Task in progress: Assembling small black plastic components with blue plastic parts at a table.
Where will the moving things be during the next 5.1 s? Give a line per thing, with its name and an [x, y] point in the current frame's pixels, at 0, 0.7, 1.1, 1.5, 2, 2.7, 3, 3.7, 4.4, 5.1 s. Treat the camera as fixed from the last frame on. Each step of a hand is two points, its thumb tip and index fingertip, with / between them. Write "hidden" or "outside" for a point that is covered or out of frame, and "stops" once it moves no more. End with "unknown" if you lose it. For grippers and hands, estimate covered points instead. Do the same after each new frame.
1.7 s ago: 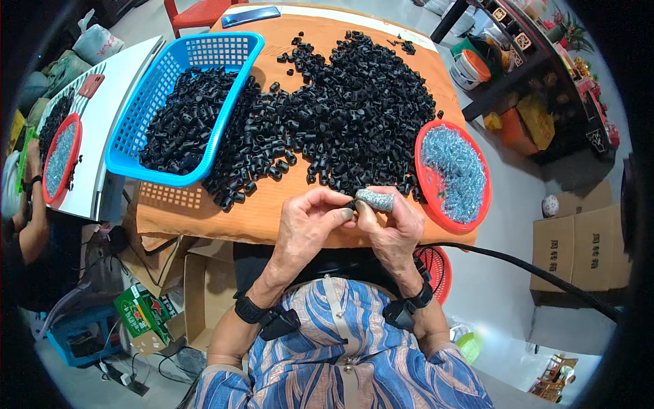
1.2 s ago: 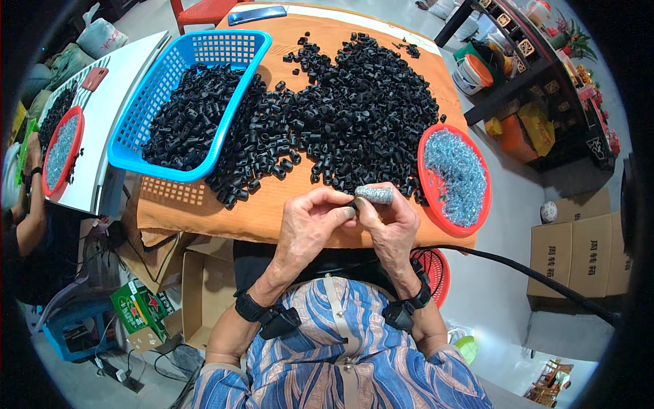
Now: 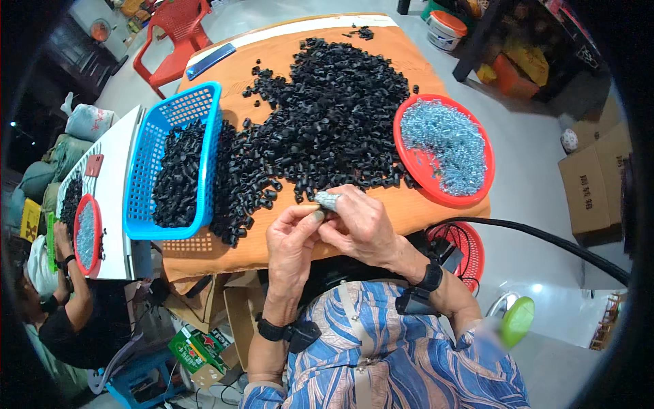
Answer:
small black plastic cap: [323, 211] [304, 209] hidden hidden hidden hidden hidden hidden hidden hidden
small black plastic cap: hidden hidden hidden hidden hidden hidden [274, 193] [268, 199] [283, 209] [323, 215]
left hand: [315, 214]/[318, 208] [299, 217]/[300, 207] [170, 195]/[167, 185] [301, 204]/[297, 195] [273, 201]/[273, 198] [263, 206]/[262, 202] [280, 194]/[275, 187] [269, 204]/[266, 191] [278, 213]/[278, 202] [314, 222]/[316, 208]
right hand: [325, 224]/[332, 205] [346, 216]/[346, 190] [374, 203]/[373, 198] [388, 200]/[384, 195] [454, 171]/[453, 160] [444, 159]/[445, 157] [466, 153]/[464, 146] [432, 164]/[434, 161] [434, 156]/[439, 156] [353, 203]/[345, 189]

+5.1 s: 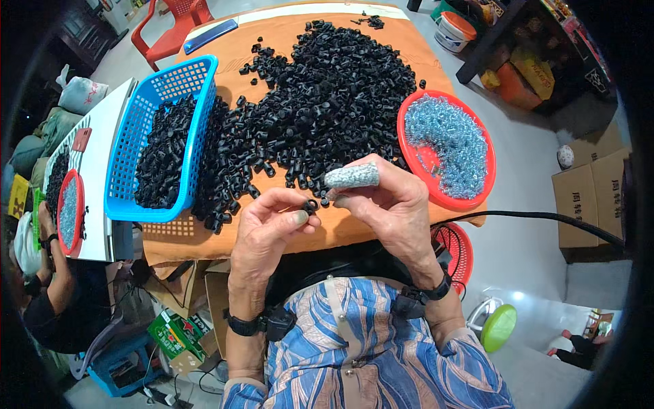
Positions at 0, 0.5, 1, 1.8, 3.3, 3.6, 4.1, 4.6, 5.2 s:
small black plastic cap: [310, 207] [312, 210] [275, 190] [279, 196] [309, 202] [309, 201] [309, 200] [310, 196] [306, 192]
tiny silvery-blue spring: [330, 193] [312, 209] hidden hidden hidden hidden hidden hidden hidden
left hand: [299, 214]/[303, 199] [303, 212]/[306, 197] [268, 200]/[272, 180] [274, 204]/[275, 187] [299, 208]/[303, 196] [302, 209]/[305, 195] [305, 206]/[308, 192] [306, 202]/[309, 192] [302, 198]/[303, 188]
right hand: [343, 197]/[336, 181] [330, 212]/[327, 199] [352, 188]/[348, 179] [328, 209]/[328, 201] [327, 195]/[322, 184] [323, 199]/[321, 187] [320, 199]/[321, 188] [320, 195]/[320, 185] [316, 190]/[318, 184]

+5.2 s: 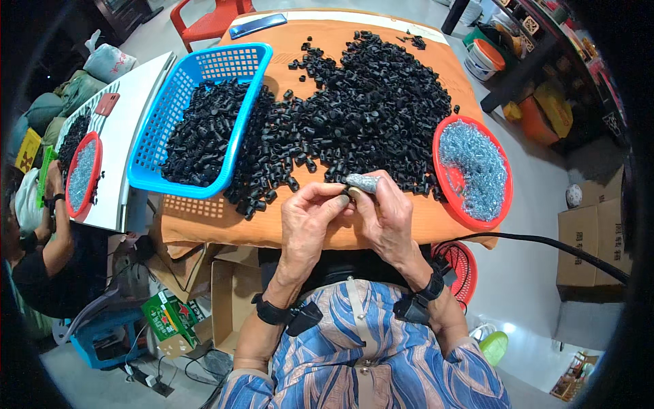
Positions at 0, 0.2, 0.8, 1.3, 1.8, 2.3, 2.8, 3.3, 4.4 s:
small black plastic cap: [347, 192] [347, 192] [347, 191] [349, 194] [347, 200] [345, 195] [344, 198] [313, 170] hidden
left hand: [342, 197]/[343, 188] [341, 197]/[343, 189] [341, 196]/[344, 190] [340, 199]/[342, 191] [338, 195]/[340, 192] [334, 195]/[340, 189] [335, 197]/[338, 190] [308, 182]/[307, 172] [316, 179]/[319, 169]
right hand: [358, 191]/[361, 186] [357, 189]/[360, 183] [348, 208]/[357, 186] [348, 208]/[359, 189] [346, 208]/[357, 196] [348, 206]/[358, 187] [346, 207]/[359, 200] [392, 208]/[402, 195] [396, 201]/[399, 198]

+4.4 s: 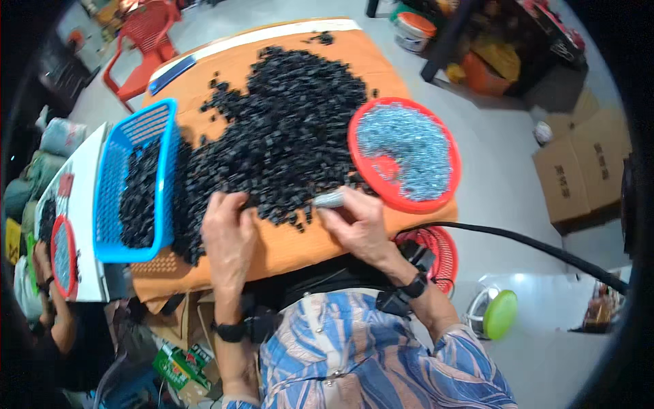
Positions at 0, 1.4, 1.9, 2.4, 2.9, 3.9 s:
small black plastic cap: [248, 201] [251, 226] [259, 227] [276, 226] [264, 223] [214, 223]
tiny silvery-blue spring: hidden hidden [314, 199] [273, 219] hidden hidden
left hand: [244, 212]/[243, 202] [244, 229]/[245, 220] [255, 231]/[252, 221] [269, 234]/[269, 221] [259, 229]/[258, 216] [211, 232]/[208, 213]
right hand: [323, 210]/[326, 206] [377, 169]/[375, 165] [327, 199]/[320, 187] [282, 218]/[280, 210] [289, 217]/[283, 206] [257, 237]/[252, 230]

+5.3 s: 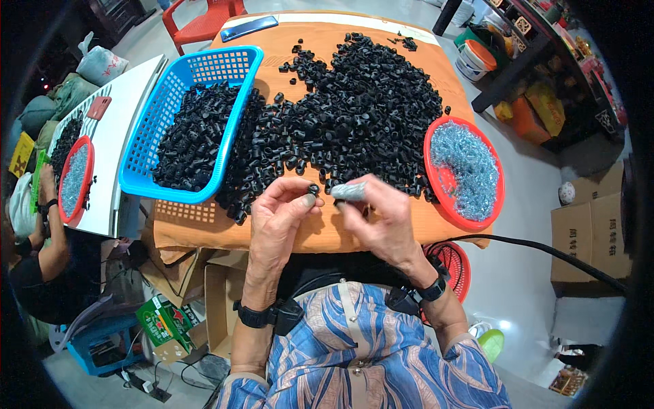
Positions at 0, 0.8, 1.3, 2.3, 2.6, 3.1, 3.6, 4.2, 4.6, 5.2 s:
small black plastic cap: [313, 191] [339, 199] [337, 199] [339, 196] [340, 204] [338, 200] [334, 201] [345, 204] [340, 201] [328, 192]
left hand: [306, 196]/[307, 183] [333, 207]/[333, 194] [332, 205]/[333, 194] [334, 202]/[334, 196] [335, 209]/[337, 204] [332, 204]/[334, 198] [326, 205]/[329, 200] [339, 209]/[341, 203] [335, 204]/[336, 198] [319, 196]/[325, 187]
right hand: [346, 206]/[343, 195] [353, 197]/[349, 188] [349, 199]/[348, 189] [333, 215]/[345, 190] [337, 218]/[350, 202] [337, 211]/[347, 194] [346, 207]/[345, 195] [358, 200]/[356, 198] [349, 194]/[350, 197] [340, 193]/[343, 188]

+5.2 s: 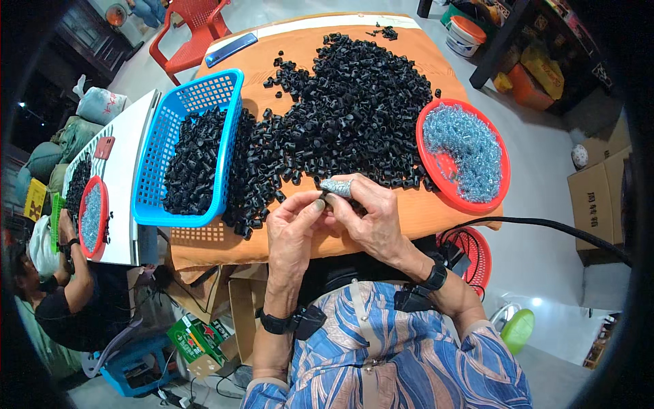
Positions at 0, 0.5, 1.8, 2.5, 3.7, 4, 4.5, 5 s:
small black plastic cap: [324, 197] [328, 201] [339, 203] hidden hidden hidden hidden hidden
small black plastic cap: hidden hidden hidden hidden [309, 209] [311, 210] [315, 195] [315, 195]
left hand: [317, 202]/[322, 192] [320, 204]/[325, 197] [334, 209]/[334, 202] [288, 184]/[289, 174] [302, 211]/[303, 201] [305, 212]/[306, 199] [288, 371]/[288, 370] outside
right hand: [335, 197]/[337, 191] [332, 213]/[340, 198] [341, 217]/[345, 192] [391, 196]/[389, 191] [449, 170]/[451, 170] [459, 160]/[460, 159] [446, 166]/[445, 163] [455, 159]/[454, 155]

